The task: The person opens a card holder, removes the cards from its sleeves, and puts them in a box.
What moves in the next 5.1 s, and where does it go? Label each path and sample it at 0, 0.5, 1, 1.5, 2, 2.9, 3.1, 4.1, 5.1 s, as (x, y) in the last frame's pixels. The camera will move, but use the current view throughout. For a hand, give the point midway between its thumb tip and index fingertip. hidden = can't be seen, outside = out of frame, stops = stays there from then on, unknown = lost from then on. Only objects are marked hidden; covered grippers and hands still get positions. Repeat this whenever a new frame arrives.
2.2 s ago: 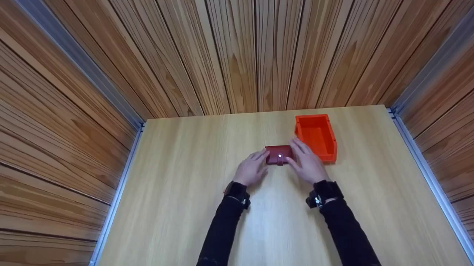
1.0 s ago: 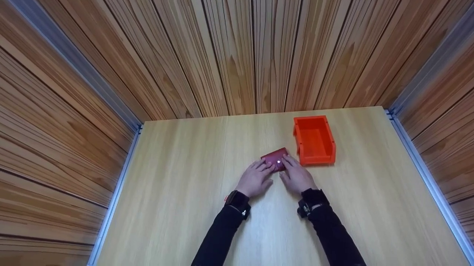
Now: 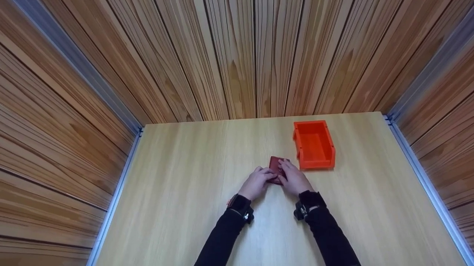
red leather card holder: (276, 169) (277, 170) (278, 170) (278, 170) (278, 170) (284, 165) (284, 164) (285, 164) (274, 163)
left hand: (277, 179) (279, 179) (279, 181) (278, 177) (276, 171) (286, 165) (287, 165) (291, 170) (280, 169)
right hand: (282, 169) (282, 169) (286, 170) (285, 169) (285, 169) (292, 169) (293, 170) (294, 172) (282, 172)

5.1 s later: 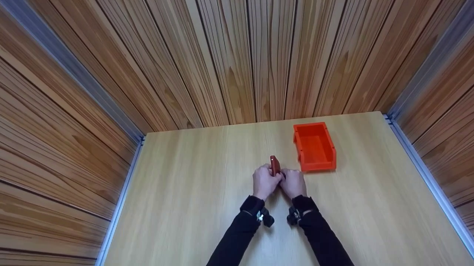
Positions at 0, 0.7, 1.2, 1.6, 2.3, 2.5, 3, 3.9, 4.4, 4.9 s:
red leather card holder: (276, 167) (274, 172) (273, 172) (272, 173) (269, 175) (269, 175) (269, 172) (267, 171) (268, 173) (264, 176)
left hand: (281, 173) (275, 173) (272, 173) (271, 174) (265, 178) (265, 178) (277, 178) (276, 178) (270, 176) (262, 176)
right hand: (284, 176) (291, 171) stops

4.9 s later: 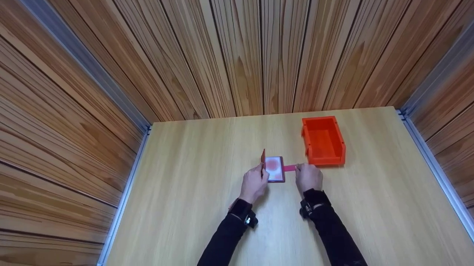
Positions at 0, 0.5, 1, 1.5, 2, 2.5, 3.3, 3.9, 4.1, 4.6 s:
left hand: (268, 170) (253, 166) (248, 171) (248, 172) (248, 172) (249, 172) (248, 172) (263, 170) stops
right hand: (299, 168) (300, 169) (299, 169) (300, 168) (300, 169) (283, 166) (281, 169) stops

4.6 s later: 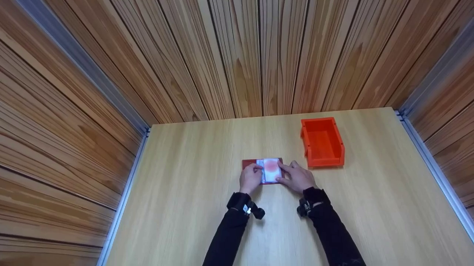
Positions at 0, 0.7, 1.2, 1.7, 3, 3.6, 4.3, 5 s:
white card with red spots: (271, 170) (272, 170) (271, 170) (272, 170) (251, 170) (254, 165) (260, 158) (263, 160)
left hand: (265, 170) (264, 172) (266, 171) (269, 170) (248, 170) (250, 166) (256, 160) (259, 161)
right hand: (281, 171) (281, 172) (281, 172) (281, 172) (281, 172) (281, 172) (281, 171) (275, 157)

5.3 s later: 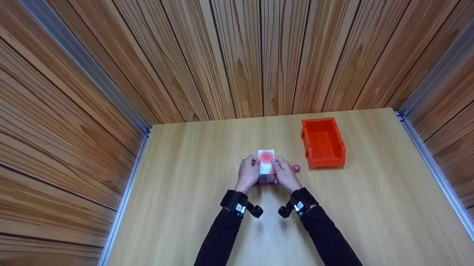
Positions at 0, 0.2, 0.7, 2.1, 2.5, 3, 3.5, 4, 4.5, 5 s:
white card with red spots: (267, 162) (267, 163) (274, 157) (327, 142) (322, 143) (319, 148) (317, 149) stops
left hand: (263, 163) (264, 164) (260, 164) (258, 170) stops
right hand: (275, 163) (275, 166) (282, 160) (336, 143) (331, 145) (327, 151) (327, 152) (328, 153) (327, 153) (326, 144)

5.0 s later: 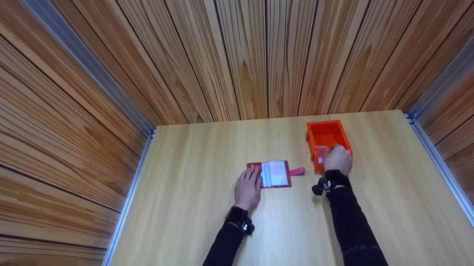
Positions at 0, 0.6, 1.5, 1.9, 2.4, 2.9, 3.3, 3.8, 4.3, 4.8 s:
right hand: (332, 147) (295, 148) (281, 173) (284, 174) (286, 175) (279, 170) (269, 179) (266, 179) (280, 174) (287, 174)

